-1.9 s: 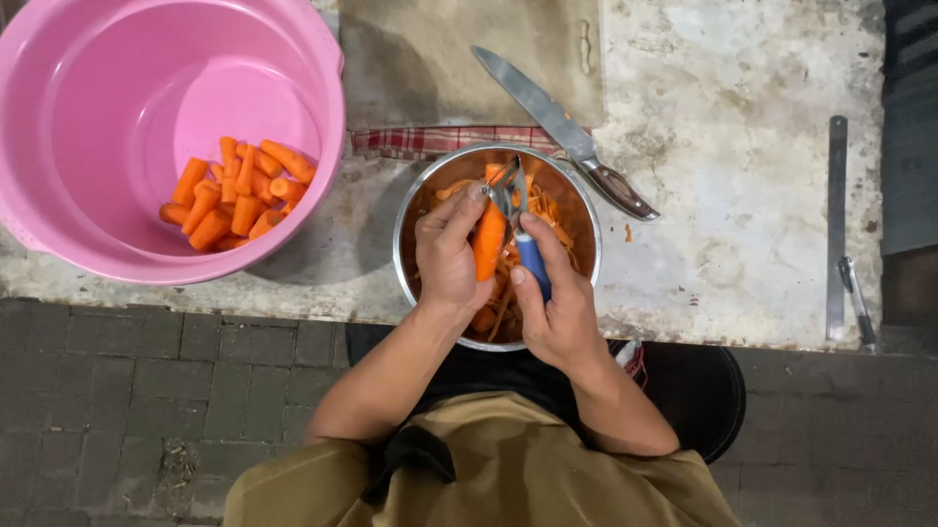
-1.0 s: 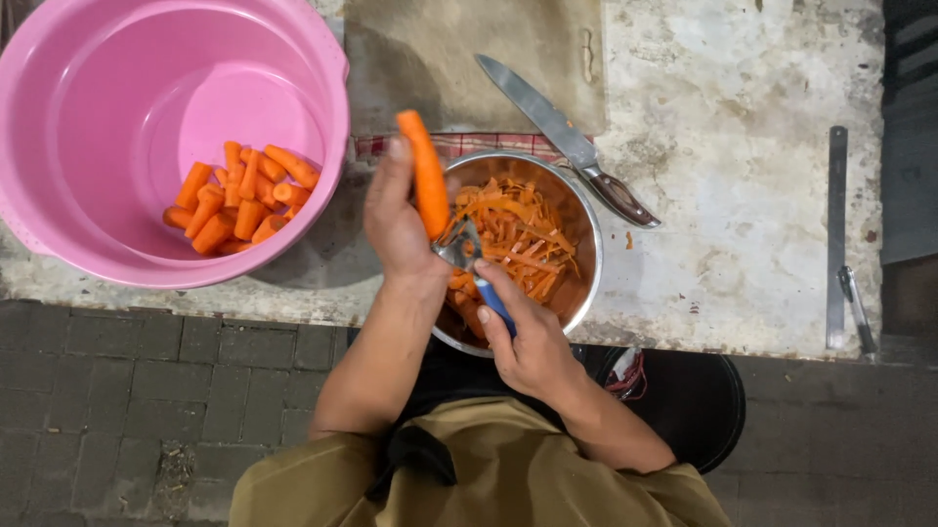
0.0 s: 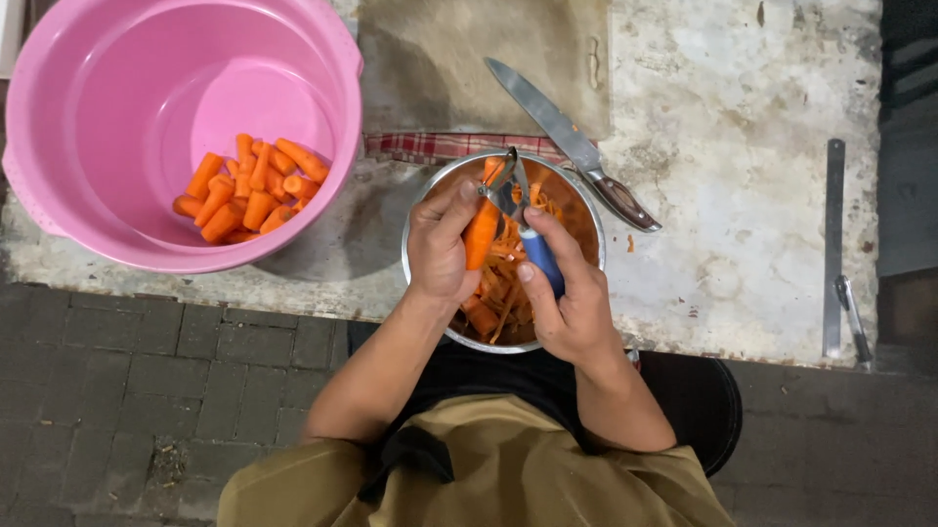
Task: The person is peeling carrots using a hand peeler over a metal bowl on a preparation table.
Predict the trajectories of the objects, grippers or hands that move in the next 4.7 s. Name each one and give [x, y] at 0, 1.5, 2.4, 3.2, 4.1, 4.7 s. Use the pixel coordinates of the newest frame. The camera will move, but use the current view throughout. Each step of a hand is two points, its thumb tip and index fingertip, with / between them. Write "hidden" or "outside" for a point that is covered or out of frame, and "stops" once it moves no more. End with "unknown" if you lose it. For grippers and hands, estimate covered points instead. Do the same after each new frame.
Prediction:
blue-handled peeler: [528, 230] [490, 270] [518, 231] [491, 261] [527, 249] [500, 237]
slender carrot: [485, 217] [428, 166] [478, 218] [449, 185] [452, 193] [469, 216]
left hand: [476, 176]/[497, 186] [390, 132]/[419, 128] [462, 179]/[486, 189] [426, 153]/[447, 156] [425, 165]/[456, 164] [445, 181]/[465, 169]
right hand: [533, 261]/[535, 210] [500, 305]/[492, 261] [519, 260]/[521, 212] [494, 295]/[491, 248] [529, 286]/[527, 238] [503, 274]/[500, 224]

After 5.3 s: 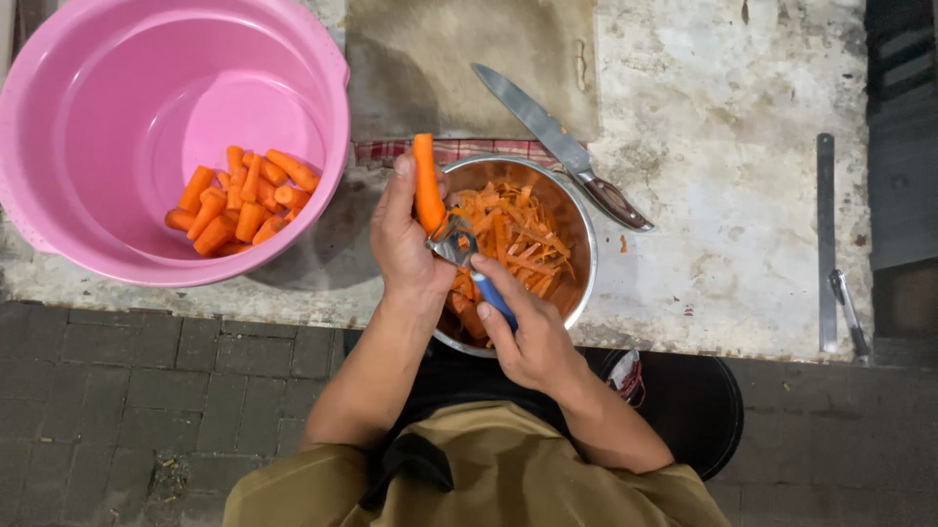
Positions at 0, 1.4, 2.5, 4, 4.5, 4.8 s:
blue-handled peeler: [476, 274] [505, 239] [485, 268] [498, 243] [474, 257] [474, 267]
slender carrot: [428, 187] [471, 232] [455, 207] [459, 234] [440, 215] [425, 194]
left hand: [402, 160]/[423, 166] [454, 190]/[480, 198] [455, 173]/[461, 176] [445, 193]/[465, 201] [414, 177]/[430, 188] [399, 159]/[420, 175]
right hand: [490, 308]/[479, 265] [509, 272]/[514, 221] [490, 301]/[488, 256] [503, 272]/[503, 223] [481, 288]/[473, 239] [481, 299]/[471, 254]

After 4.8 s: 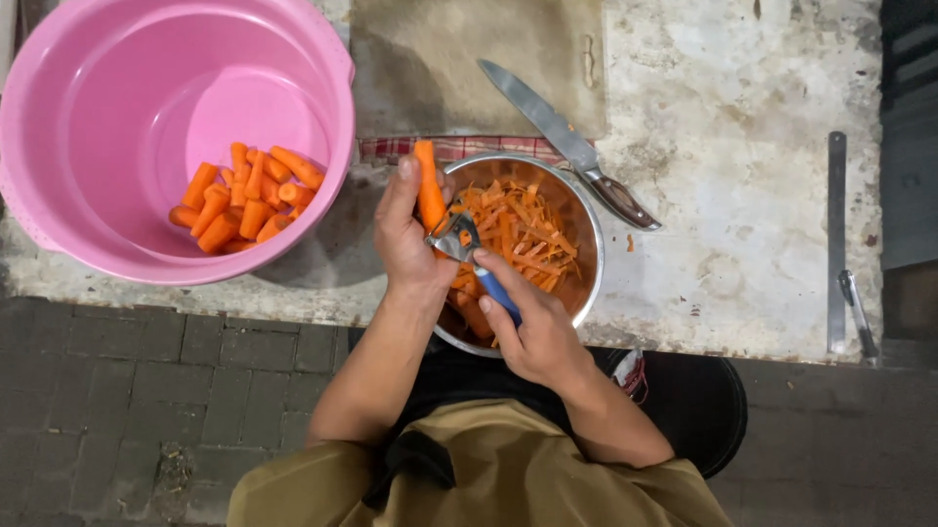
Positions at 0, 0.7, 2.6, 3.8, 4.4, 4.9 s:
blue-handled peeler: [479, 268] [507, 272] [517, 286] stops
slender carrot: [431, 195] [403, 177] [459, 72] [467, 71] stops
wooden-handled kitchen knife: [573, 148] [573, 148] [573, 148] [538, 124] [527, 115] [513, 98]
left hand: [405, 159]/[426, 175] [359, 142]/[397, 125] [447, 85]/[452, 72] [465, 86]/[465, 70] stops
right hand: [487, 301]/[478, 255] [515, 308]/[505, 261] [754, 235]/[772, 198] [574, 166]/[561, 127] [572, 155]/[548, 119] [551, 139]/[527, 102]

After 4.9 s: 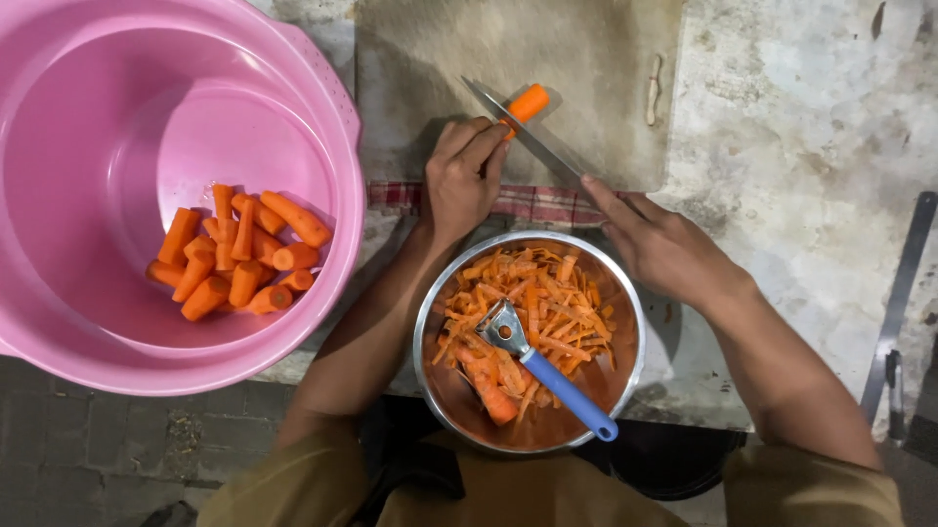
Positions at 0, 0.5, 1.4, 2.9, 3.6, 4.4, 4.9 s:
blue-handled peeler: [541, 367] [541, 367] [541, 367] [535, 354] [631, 356] [630, 364] [612, 369]
slender carrot: [507, 123] [547, 128] [313, 366] [263, 320] stops
wooden-handled kitchen knife: [563, 170] [699, 177] [661, 235] [678, 362] stops
thick tapered carrot: [490, 386] [490, 386] [490, 386] [490, 386] [509, 380] [533, 365] [521, 372]
left hand: [504, 145]/[508, 132] [559, 128]/[568, 100] [345, 328]/[335, 323] [488, 414]/[492, 380] [508, 408]/[518, 382] [584, 464]/[560, 366] [547, 451]/[545, 378]
right hand: [605, 231]/[580, 183] [686, 235]/[717, 179] [665, 257]/[682, 203] [571, 444]/[551, 393] [640, 446]/[655, 404] [609, 456]/[626, 421] [614, 463]/[632, 418]

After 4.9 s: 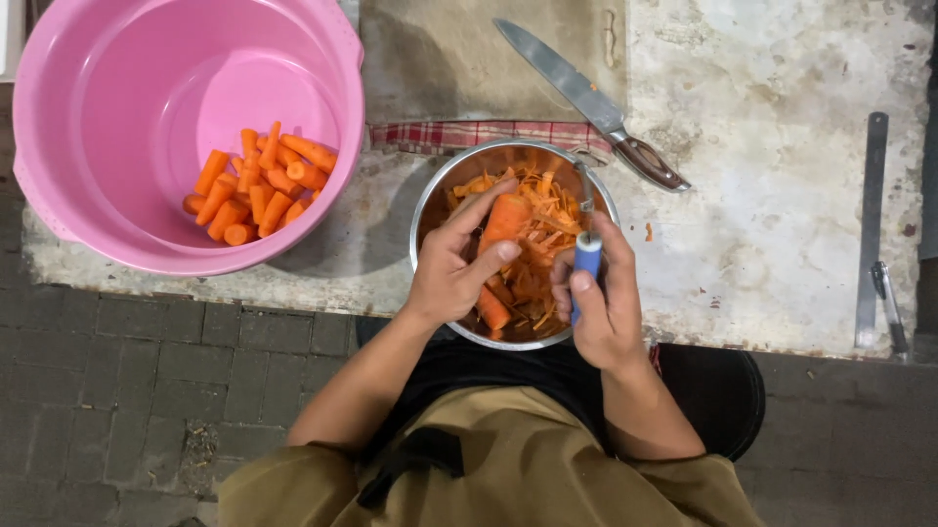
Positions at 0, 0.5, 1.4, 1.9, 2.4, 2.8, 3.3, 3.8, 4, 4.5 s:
blue-handled peeler: [588, 242] [550, 271] [552, 272] [520, 282] [546, 255] [535, 260] [517, 280] [553, 284] [570, 267] [553, 264]
thick tapered carrot: [501, 231] [503, 230] [498, 233] [473, 207] [495, 216] [491, 207] [464, 181] [437, 164] [471, 190] [494, 217]
left hand: [514, 240]/[508, 175] [496, 235]/[508, 183] [496, 234]/[506, 187] [459, 204]/[457, 157] [466, 204]/[484, 161] [465, 190]/[479, 151] [423, 163]/[442, 118] [399, 144]/[436, 94] [444, 177]/[473, 130] [497, 220]/[505, 169]
right hand: [581, 271]/[589, 217] [552, 303]/[555, 255] [554, 297]/[550, 250] [522, 305]/[514, 262] [548, 281]/[543, 235] [536, 286]/[527, 238] [519, 304]/[505, 260] [551, 314]/[553, 267] [573, 298]/[568, 250] [554, 287]/[549, 241]

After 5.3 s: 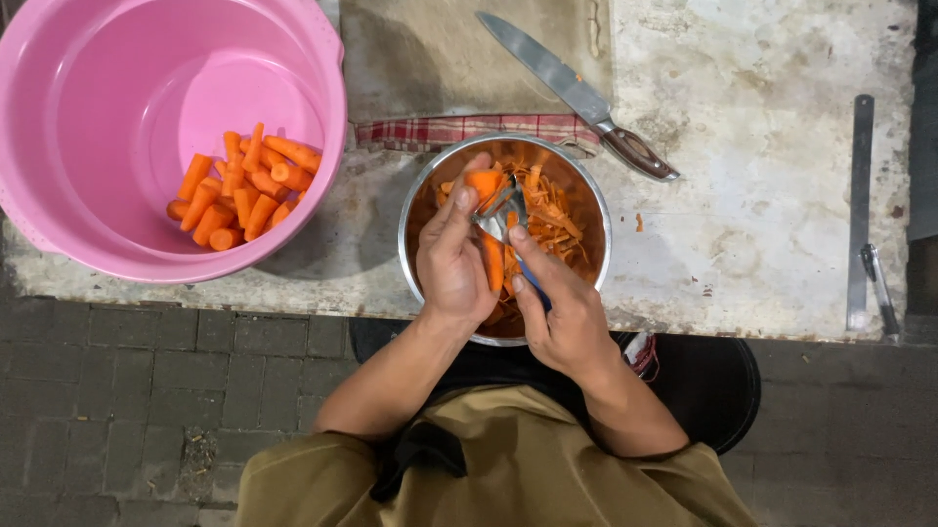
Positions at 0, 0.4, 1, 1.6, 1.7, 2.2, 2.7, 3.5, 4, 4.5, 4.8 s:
blue-handled peeler: [520, 255] [502, 267] [495, 299] [530, 255] [527, 250] [506, 252] [499, 275] [526, 280] [526, 247] [504, 256] [499, 261]
thick tapered carrot: [488, 220] [463, 197] [404, 173] [479, 214] [476, 212] [472, 204] [453, 179] [435, 168] [471, 207] [464, 200] [458, 194]
left hand: [464, 194]/[473, 161] [430, 177]/[433, 142] [358, 151]/[385, 102] [467, 203]/[475, 160] [466, 199]/[472, 156] [451, 181]/[458, 146] [420, 157]/[432, 124] [387, 136]/[424, 98] [457, 184]/[465, 142] [440, 178]/[450, 142] [428, 166]/[433, 135]
right hand: [519, 279]/[512, 230] [503, 299]/[490, 257] [502, 319]/[486, 276] [535, 278]/[528, 232] [530, 275]/[524, 229] [507, 277]/[501, 231] [499, 294]/[489, 248] [532, 306]/[521, 261] [528, 271]/[520, 225] [504, 277]/[499, 230] [499, 285]/[491, 238]

